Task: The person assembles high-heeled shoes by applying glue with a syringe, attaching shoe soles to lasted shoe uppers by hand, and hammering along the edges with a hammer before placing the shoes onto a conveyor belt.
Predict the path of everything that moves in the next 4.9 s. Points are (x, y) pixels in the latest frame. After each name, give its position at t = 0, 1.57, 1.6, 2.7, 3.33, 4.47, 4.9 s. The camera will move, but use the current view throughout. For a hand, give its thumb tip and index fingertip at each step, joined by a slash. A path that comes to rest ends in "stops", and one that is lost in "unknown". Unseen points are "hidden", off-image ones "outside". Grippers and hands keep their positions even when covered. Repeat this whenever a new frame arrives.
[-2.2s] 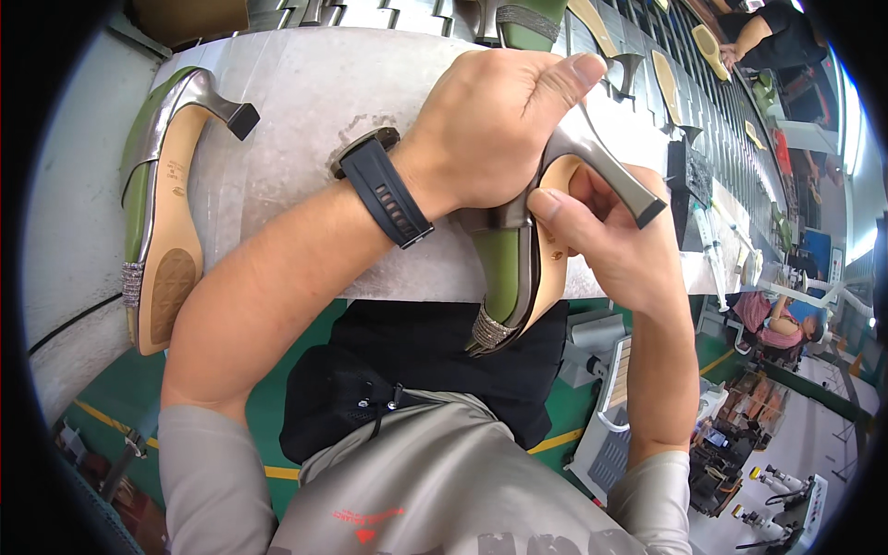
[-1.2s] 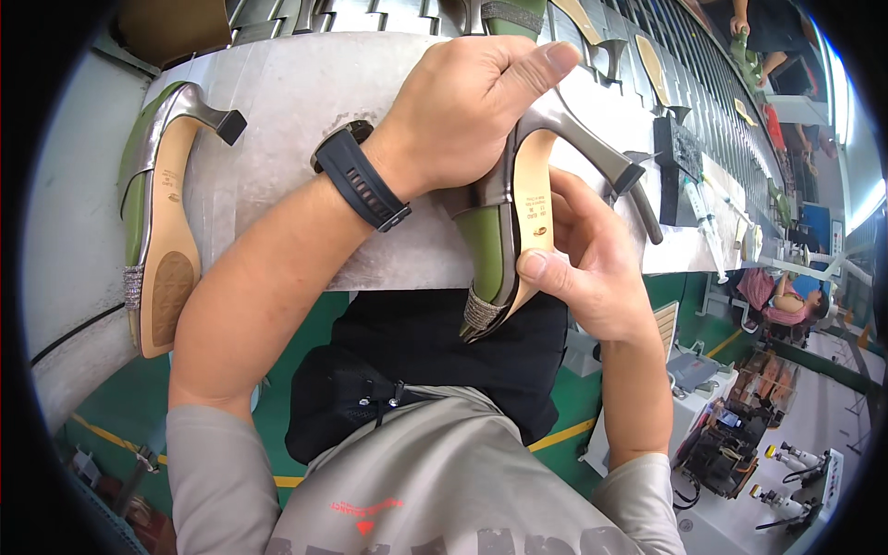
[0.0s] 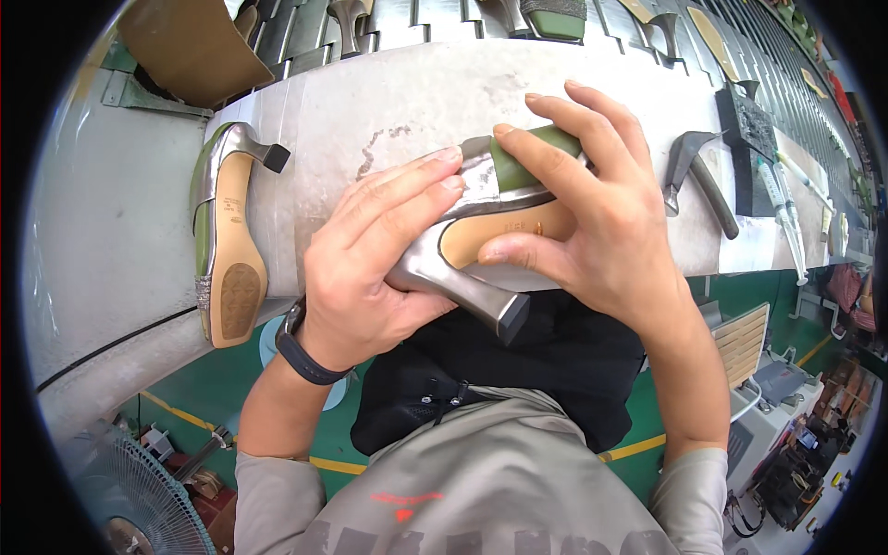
green and silver high-heeled shoe: (493, 201) (505, 180) (506, 179) (549, 196) (573, 198) stops
black cobbler's hammer: (697, 173) (697, 173) (697, 173) (705, 172) (728, 256) (717, 195) (716, 109)
left hand: (477, 275)/(459, 174) (496, 230)/(495, 119) (498, 230)/(494, 117) (556, 232)/(564, 115) (575, 238)/(603, 101) (568, 254)/(590, 94) (563, 255)/(583, 99)
right hand: (497, 245)/(515, 131) (536, 198)/(519, 115) (535, 208)/(517, 114) (697, 183)/(709, 138) (693, 232)/(723, 200) (664, 213)/(650, 168) (656, 123)/(643, 121)

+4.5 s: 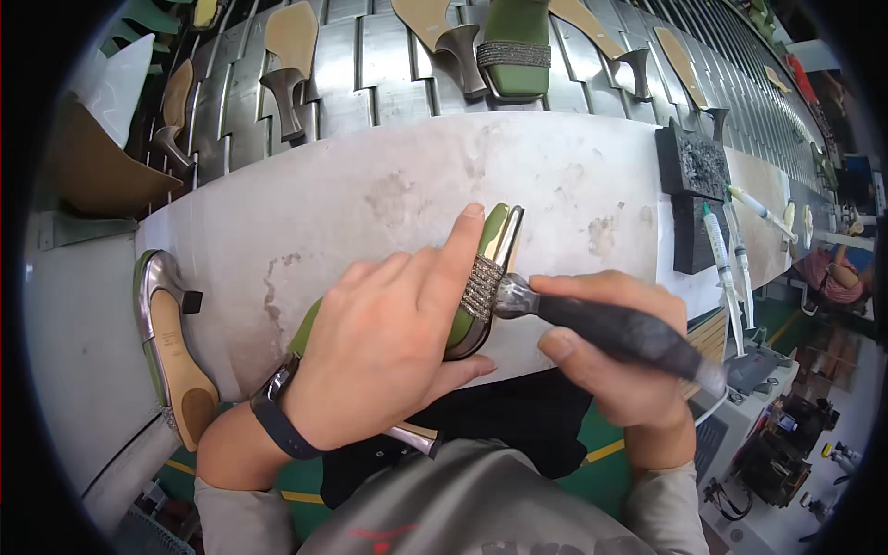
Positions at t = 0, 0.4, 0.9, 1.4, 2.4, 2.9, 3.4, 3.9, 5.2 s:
green and silver high-heeled shoe: (461, 322) (459, 318) (463, 315) (410, 330) (405, 334) (451, 320) (441, 312) (455, 469) (344, 339)
black cobbler's hammer: (610, 330) (629, 214) (532, 442) (486, 463) (454, 474) (686, 421) (611, 201) outside (525, 421)
left hand: (467, 361)/(472, 203) (461, 364)/(466, 207) (458, 347)/(464, 199) (430, 349)/(421, 283) (429, 336)/(423, 277) (479, 355)/(456, 229) (463, 335)/(444, 214) (520, 472)/(566, 410) (439, 407)/(389, 397)
right hand: (546, 350)/(540, 290) (554, 225)/(544, 214) (483, 398)/(488, 344) (463, 403)/(476, 361) (429, 419)/(433, 380) (675, 468)/(682, 353) (566, 173)/(547, 172) outside/(668, 554) (515, 401)/(494, 364)

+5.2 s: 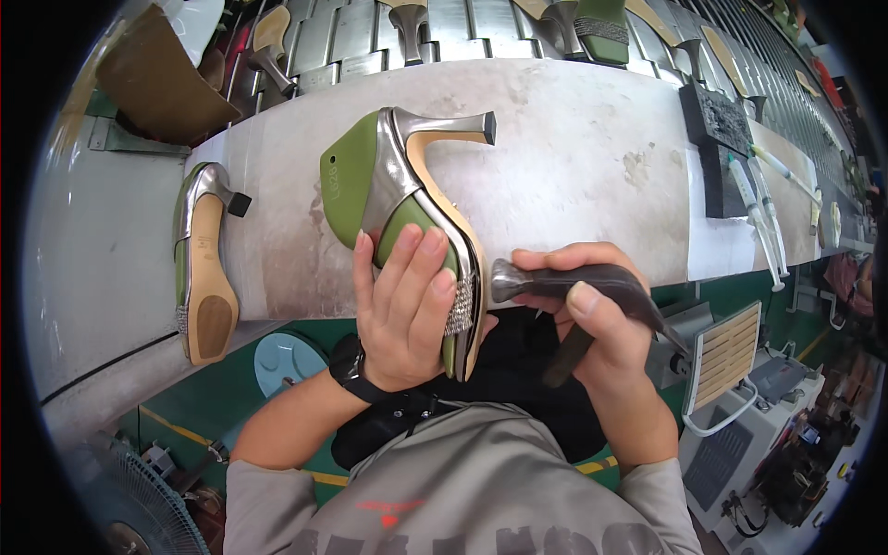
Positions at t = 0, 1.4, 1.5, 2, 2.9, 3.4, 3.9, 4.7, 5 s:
green and silver high-heeled shoe: (409, 215) (410, 210) (411, 209) (415, 221) (417, 230) (427, 229) (429, 235) outside outside
black cobbler's hammer: (590, 289) (605, 393) (672, 379) (599, 329) (551, 144) (530, 114) (524, 113) (647, 156) (647, 156)
left hand: (492, 311)/(450, 264) (490, 305)/(453, 258) (491, 305)/(453, 258) (463, 303)/(461, 275) (425, 270)/(373, 129) (422, 236)/(374, 128) (430, 267)/(369, 123) (367, 141)/(333, 55) (287, 335)/(226, 234)
right hand: (574, 288)/(553, 253) (554, 419)/(560, 348) (671, 435)/(674, 329) (542, 323)/(544, 271) (555, 39)/(528, 70) (492, 13)/(488, 48) (483, 34)/(486, 71) (426, 114)/outside outside

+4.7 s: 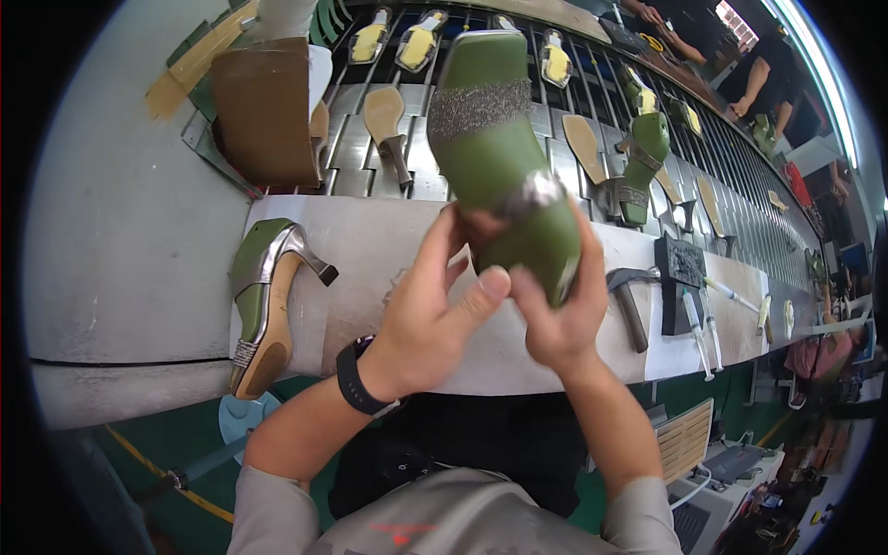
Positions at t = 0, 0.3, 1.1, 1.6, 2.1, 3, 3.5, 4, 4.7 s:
green and silver high-heeled shoe: (502, 166) (465, 112) (480, 104) stops
green and silver high-heeled shoe: (266, 302) (266, 302) (320, 301) (445, 205) (356, 102) (399, 106) stops
tan sole with silver heel: (712, 211) (712, 211) (712, 211) (712, 211) (712, 211) (745, 176) (696, 122) (789, 220) (540, 276)
shoe upper on green last: (687, 117) (687, 117) (687, 117) (687, 117) (687, 117) (687, 117) (709, 136) (760, 192) (410, 272)
left hand: (502, 282)/(465, 200) (392, 388)/(355, 301) (323, 373)/(285, 308) (358, 333)/(326, 282) (392, 350)/(382, 316) (460, 327)/(446, 281) (469, 329)/(453, 285) (527, 322)/(550, 268) (399, 285)/(398, 230)
right hand: (515, 263)/(565, 192) (502, 90)/(501, 89) (493, 268)/(497, 253) (496, 209)/(459, 191) (353, 114)/(378, 90) (736, 178)/(741, 186) (699, 141)/(711, 133) (763, 230)/(759, 223) (569, 259)/(596, 239)

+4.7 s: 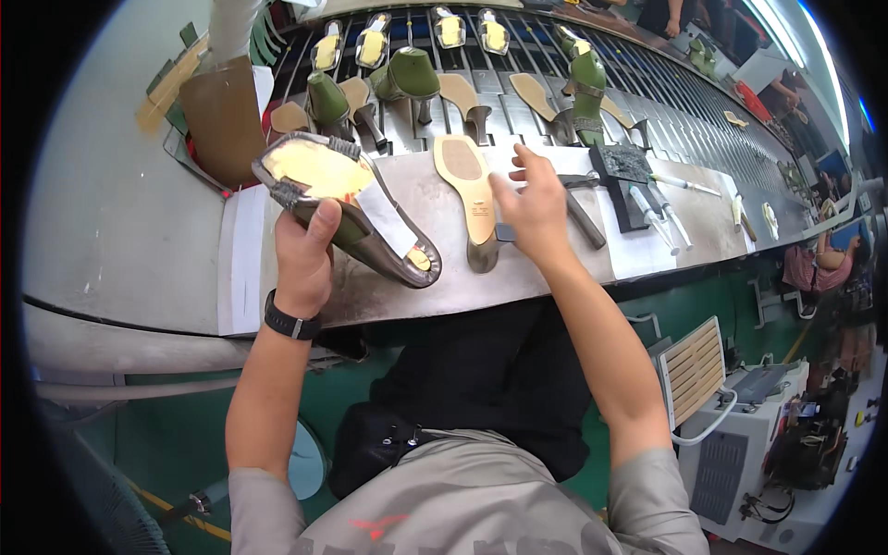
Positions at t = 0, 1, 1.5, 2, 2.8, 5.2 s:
tan sole with silver heel: (470, 194) (501, 252) (531, 272) (483, 180) (437, 319) (400, 362)
shoe upper on green last: (350, 201) (355, 216) (381, 218) (404, 222) (370, 258) (366, 263)
left hand: (332, 196)/(333, 169) (333, 193)/(350, 162) (335, 160)/(363, 123) (390, 177)/(394, 128) (349, 280)/(435, 210) (327, 318)/(371, 288)
right hand: (489, 171)/(512, 152) (522, 314)/(526, 300) (517, 292)/(508, 280) (480, 207)/(473, 189) (453, 334)/(420, 351) (409, 388)/(421, 399)

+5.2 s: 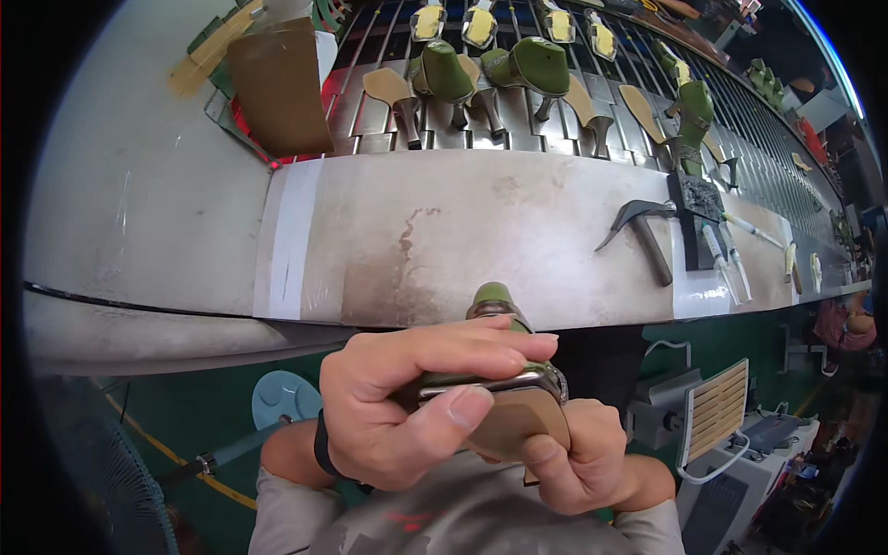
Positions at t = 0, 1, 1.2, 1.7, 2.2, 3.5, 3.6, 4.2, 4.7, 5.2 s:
tan sole with silver heel: (516, 423) (409, 353) (409, 351) (425, 349) (560, 325) (481, 283) (480, 283) (475, 287) (512, 275) (505, 273)
shoe upper on green last: (497, 312) (451, 303) (455, 302) (467, 299) (582, 254) (459, 246) (457, 245) (448, 277) (480, 279) (478, 283)
left hand: (471, 401)/(513, 355) (354, 267)/(343, 249) (346, 263)/(340, 247) (335, 260)/(346, 246) (451, 165)/(530, 170) (423, 170)/(499, 215) (423, 171)/(499, 215) (461, 175)/(491, 196) (508, 172)/(513, 177) (478, 143)/(508, 181)
right hand: (511, 441)/(513, 445) (472, 380)/(487, 371) (467, 373)/(488, 364) (477, 355)/(515, 355) (584, 330)/(591, 218) (489, 267)/(502, 241) (491, 266)/(501, 241) (482, 239)/(484, 213) (489, 228)/(507, 228) (474, 233)/(500, 236)

